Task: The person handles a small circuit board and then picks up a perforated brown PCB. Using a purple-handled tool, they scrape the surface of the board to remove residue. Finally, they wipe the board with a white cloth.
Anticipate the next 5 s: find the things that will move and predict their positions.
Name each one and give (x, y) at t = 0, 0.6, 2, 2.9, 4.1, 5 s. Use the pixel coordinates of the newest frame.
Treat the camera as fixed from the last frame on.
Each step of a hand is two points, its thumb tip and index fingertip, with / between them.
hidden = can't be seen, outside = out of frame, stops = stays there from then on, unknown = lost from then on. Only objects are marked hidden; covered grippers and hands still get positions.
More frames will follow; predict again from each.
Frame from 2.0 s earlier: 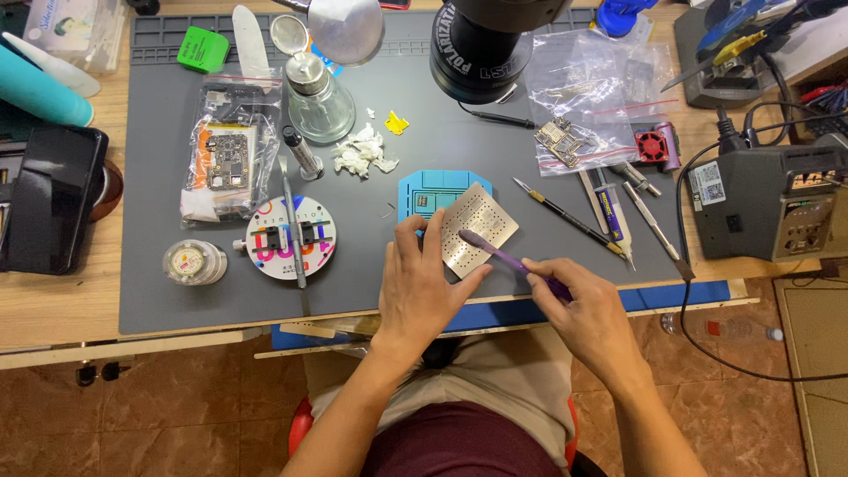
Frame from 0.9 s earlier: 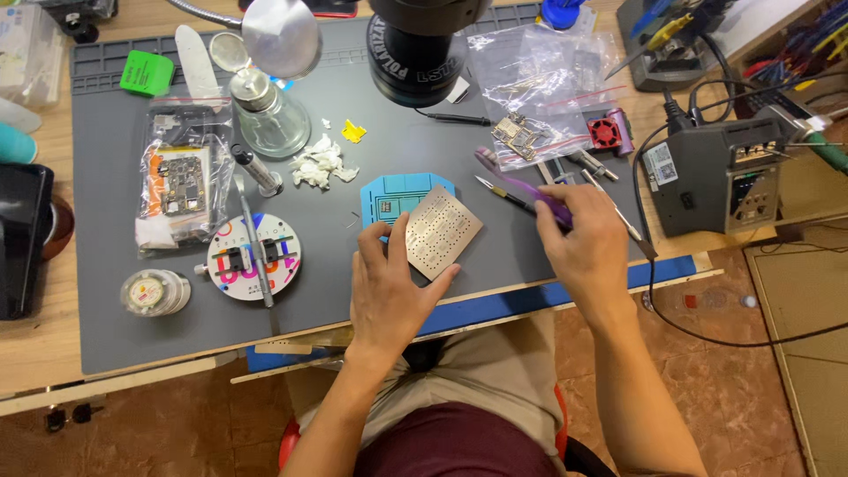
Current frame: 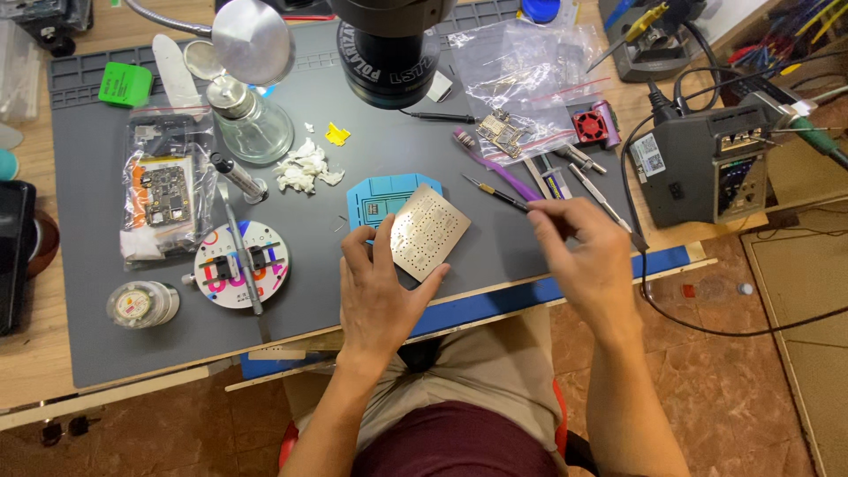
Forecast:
perforated metal stencil plate: (424, 232) (437, 231) (446, 250) (466, 246) (423, 242) (415, 231)
purple toothbrush: (504, 174) (504, 174) (504, 174) (504, 174) (504, 174) (510, 210)
left hand: (442, 267)/(390, 219) (437, 248)/(390, 226) (444, 254)/(440, 257) (392, 247)/(413, 244) (445, 278)/(376, 206) (438, 259)/(387, 206)
right hand: (533, 215)/(530, 208) (472, 247)/(470, 252) (480, 255)/(479, 261) (502, 247)/(500, 251) (514, 205)/(515, 199) (535, 220)/(527, 216)

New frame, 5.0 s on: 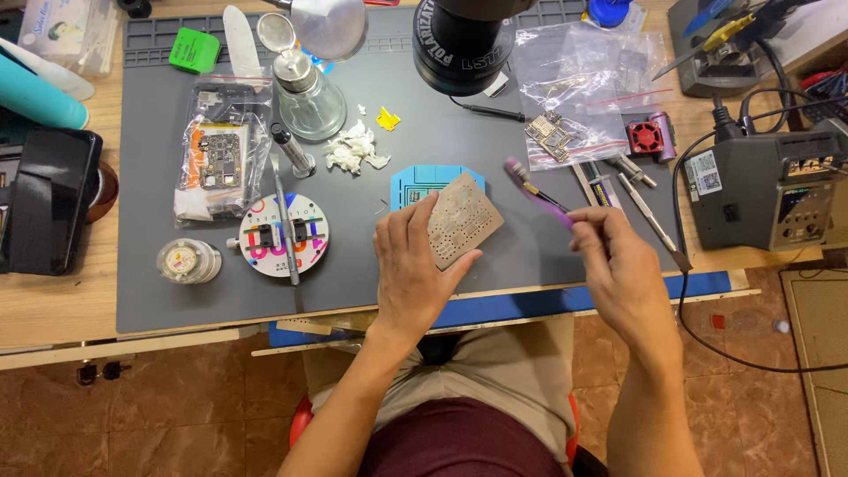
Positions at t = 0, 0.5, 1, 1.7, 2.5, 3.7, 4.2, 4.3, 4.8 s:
purple toothbrush: (556, 212) (516, 249) (516, 251) (510, 257) (522, 244) (530, 246) (524, 247) (514, 256) (511, 254)
left hand: (476, 253)/(434, 194) (476, 254)/(443, 215) (477, 254)/(444, 219) (474, 254)/(443, 226) stops
right hand: (582, 225)/(573, 221) (523, 253)/(520, 252) (525, 260)/(517, 261) (523, 268)/(515, 271) (530, 257)/(526, 261) (540, 256)/(534, 249) (526, 260)/(524, 260) stops

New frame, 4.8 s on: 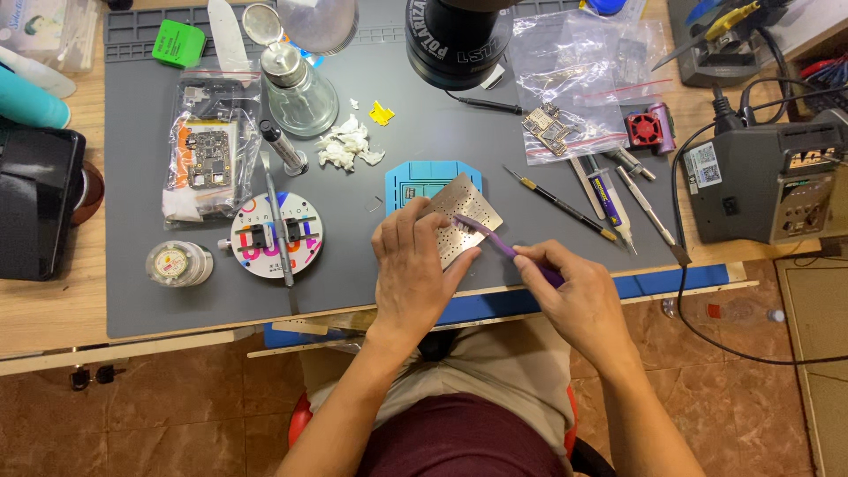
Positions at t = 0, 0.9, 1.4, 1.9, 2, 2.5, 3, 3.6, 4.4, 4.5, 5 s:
purple toothbrush: (509, 252) (503, 259) (501, 257) (503, 255) (513, 247) (513, 246) (516, 247) (559, 231) (562, 216) (561, 216) (552, 213)
left hand: (474, 250)/(444, 226) (474, 250)/(444, 229) (475, 251)/(443, 230) (474, 252)/(443, 231) (474, 251)/(443, 231) (474, 251)/(443, 232) (474, 252)/(443, 233) (481, 257)/(449, 244) (488, 266)/(481, 231) (487, 264)/(477, 234) (483, 260)/(453, 232)
right hand: (518, 258)/(518, 258) (509, 272)/(510, 272) (508, 266)/(509, 269) (509, 262)/(510, 266) (520, 258)/(521, 256) (520, 256)/(519, 258) (524, 257)/(524, 259) (572, 244)/(567, 234) (533, 245)/(536, 239) (530, 244)/(534, 238) (532, 235)/(540, 223)

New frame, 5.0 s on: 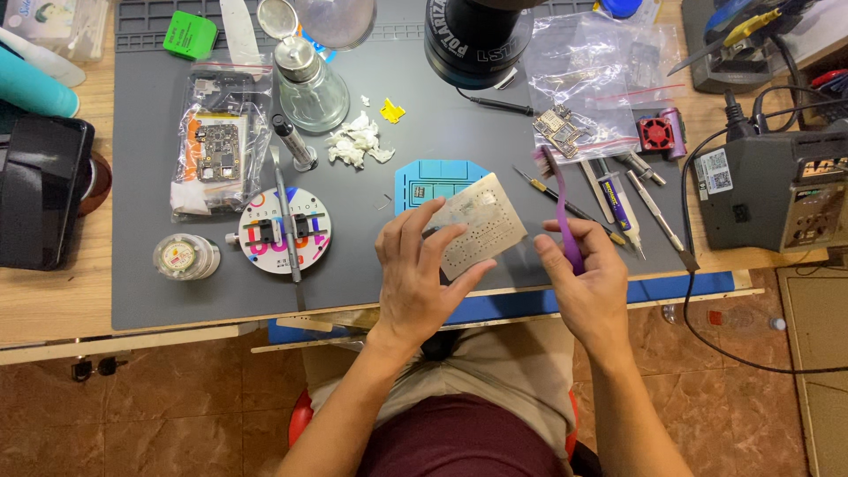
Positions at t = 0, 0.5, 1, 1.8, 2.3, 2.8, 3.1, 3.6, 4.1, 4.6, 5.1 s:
perforated metal stencil plate: (472, 227) (466, 222) (463, 225) (463, 222) (463, 222) (464, 224) (463, 223) (466, 222) (470, 224) (471, 226) (491, 249)
purple toothbrush: (562, 216) (527, 254) (526, 220) (472, 210) (472, 210) (480, 201) (518, 200) (539, 234) (510, 257) (508, 259) (600, 224)
left hand: (491, 261)/(462, 232) (483, 249)/(455, 217) (482, 250)/(453, 219) (478, 254)/(448, 220) (477, 254)/(448, 223) (481, 253)/(450, 224) (482, 249)/(462, 223) (484, 251)/(454, 229) (485, 253)/(452, 231) (486, 254)/(454, 233) (494, 283)/(457, 245)
right hand: (541, 237)/(549, 226) (536, 264)/(534, 254) (515, 234)/(519, 234) (477, 216)/(491, 220) (476, 217)/(492, 221) (480, 216)/(493, 221) (518, 212)/(523, 227) (548, 248)/(550, 235) (517, 269)/(520, 269) (514, 269)/(517, 271) (574, 245)/(581, 220)

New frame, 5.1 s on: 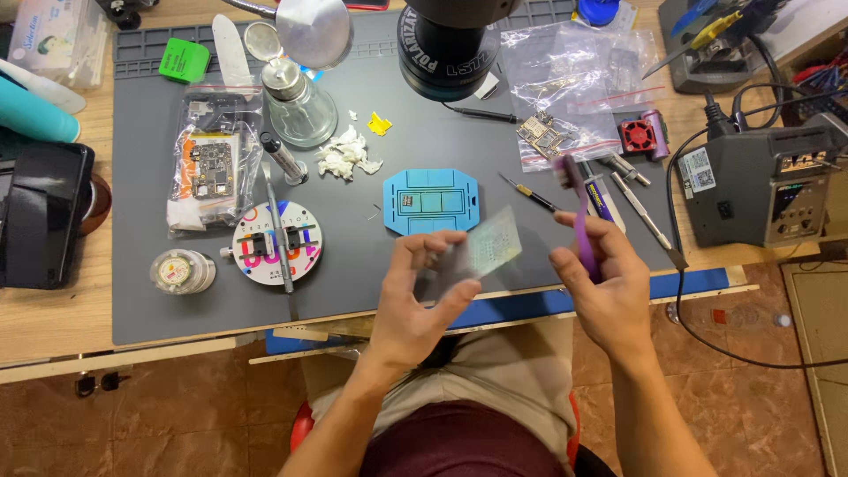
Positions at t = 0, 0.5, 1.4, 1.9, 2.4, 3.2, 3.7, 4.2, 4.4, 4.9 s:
perforated metal stencil plate: (474, 253) (465, 230) stops
purple toothbrush: (582, 225) (555, 188) (500, 259) (515, 240) (512, 239) (501, 253) (512, 244) (521, 243) (516, 247) (511, 242)
left hand: (477, 286)/(442, 251) (464, 275)/(413, 221) (470, 259)/(429, 205) (468, 256)/(429, 208) stops
right hand: (557, 247)/(564, 222) (521, 217)/(521, 227) (513, 267)/(509, 262) (524, 252)/(523, 247) (519, 248)/(517, 246) (512, 259)/(510, 260) (519, 250)/(522, 252) (527, 251)/(529, 250) (524, 254)/(525, 254) (519, 250)/(519, 249)

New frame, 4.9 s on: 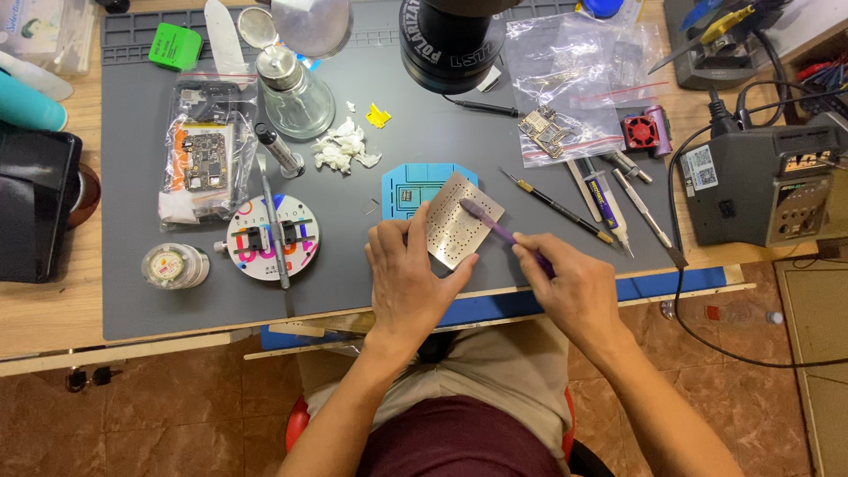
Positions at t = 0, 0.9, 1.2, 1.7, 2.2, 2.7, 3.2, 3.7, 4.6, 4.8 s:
perforated metal stencil plate: (458, 221) (463, 220) (458, 221) (459, 220) (466, 222) (484, 251) (468, 219) (457, 215) (457, 217) (459, 222)
purple toothbrush: (510, 238) (495, 252) (503, 246) (496, 249) (557, 211) (568, 194) (545, 179) (516, 231) (514, 238) (572, 195)
left hand: (470, 255)/(427, 208) (471, 257)/(428, 207) (471, 256)/(424, 208) (470, 256)/(427, 208) (473, 260)/(428, 208) (429, 252)/(473, 260) (473, 267)/(419, 207) (467, 258)/(422, 209) stops
right hand: (519, 247)/(519, 246) (502, 261)/(502, 257) (510, 255)/(511, 254) (506, 260)/(509, 258) (566, 221)/(565, 213) (541, 223)/(540, 234) (517, 204)/(514, 217) (523, 240)/(521, 231) (519, 246)/(520, 242) (578, 199)/(586, 199)

